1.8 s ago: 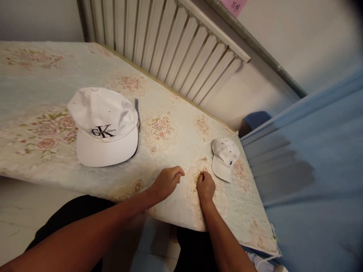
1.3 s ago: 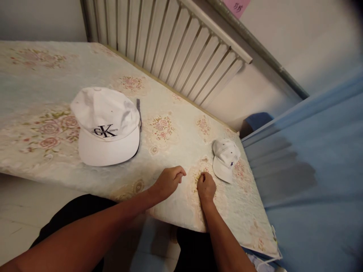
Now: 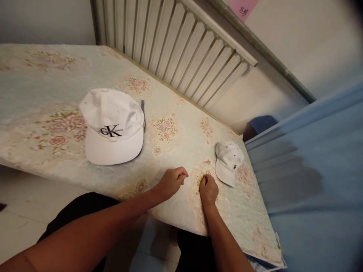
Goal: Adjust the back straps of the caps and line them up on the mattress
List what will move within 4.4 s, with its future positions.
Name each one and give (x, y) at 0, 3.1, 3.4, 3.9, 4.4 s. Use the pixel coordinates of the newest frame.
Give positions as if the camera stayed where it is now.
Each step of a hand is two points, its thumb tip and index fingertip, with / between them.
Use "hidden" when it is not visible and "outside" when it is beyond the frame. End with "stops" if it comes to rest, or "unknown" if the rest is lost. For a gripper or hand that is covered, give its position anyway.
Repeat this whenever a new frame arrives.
white cap with CK logo: (113, 126) (151, 111) (187, 138) (186, 149) (185, 147)
left hand: (182, 178)/(187, 179) (166, 149)/(171, 147) (171, 148)/(174, 145) (178, 146)/(182, 142) (180, 146)/(182, 142)
right hand: (206, 178)/(203, 176) (165, 141)/(169, 137) (196, 162)/(198, 156) (200, 168)/(200, 163) (211, 166)/(202, 159)

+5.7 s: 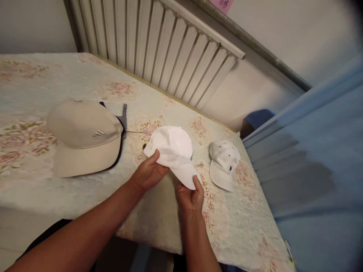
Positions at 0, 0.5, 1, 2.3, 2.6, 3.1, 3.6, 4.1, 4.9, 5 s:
white cap with CK logo: (172, 151) (172, 151) (170, 151) (172, 151) (176, 152) (179, 151) (179, 149) (181, 151) (175, 158) (175, 158)
left hand: (160, 148)/(168, 140) (156, 146)/(164, 139) (161, 149)/(171, 139) (155, 145)/(164, 137) (154, 145)/(161, 137) (156, 150)/(161, 144) (155, 149)/(159, 146) (160, 158)/(162, 155) (170, 168)/(171, 163) (171, 168)/(172, 163)
right hand: (193, 174)/(192, 166) (192, 173)/(191, 166) (188, 174)/(188, 166) (191, 175)/(191, 166) (195, 175)/(196, 167) (198, 172)/(199, 166) (199, 170)/(199, 165) (200, 169)/(202, 163) (188, 172)/(183, 160) (170, 180)/(173, 167)

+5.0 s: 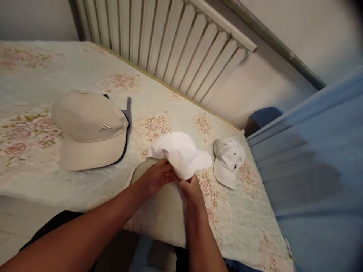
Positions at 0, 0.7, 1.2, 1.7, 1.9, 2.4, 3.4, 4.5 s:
white cap with CK logo: (181, 154) (188, 154) (190, 154) (192, 155) (193, 156) (197, 154) (199, 152) (193, 151)
left hand: (177, 164)/(177, 160) (170, 184)/(166, 191) (146, 164)/(147, 170) (163, 177)/(163, 183) (171, 175)/(168, 178) (180, 171)/(177, 171) (184, 173)/(180, 174) (186, 171)/(180, 170)
right hand: (176, 177)/(178, 163) (191, 165)/(191, 160) (194, 164)/(191, 162) (199, 164)/(195, 178) (193, 166)/(193, 171) (195, 168)/(195, 174) (197, 171)/(203, 160) (190, 170)/(191, 168)

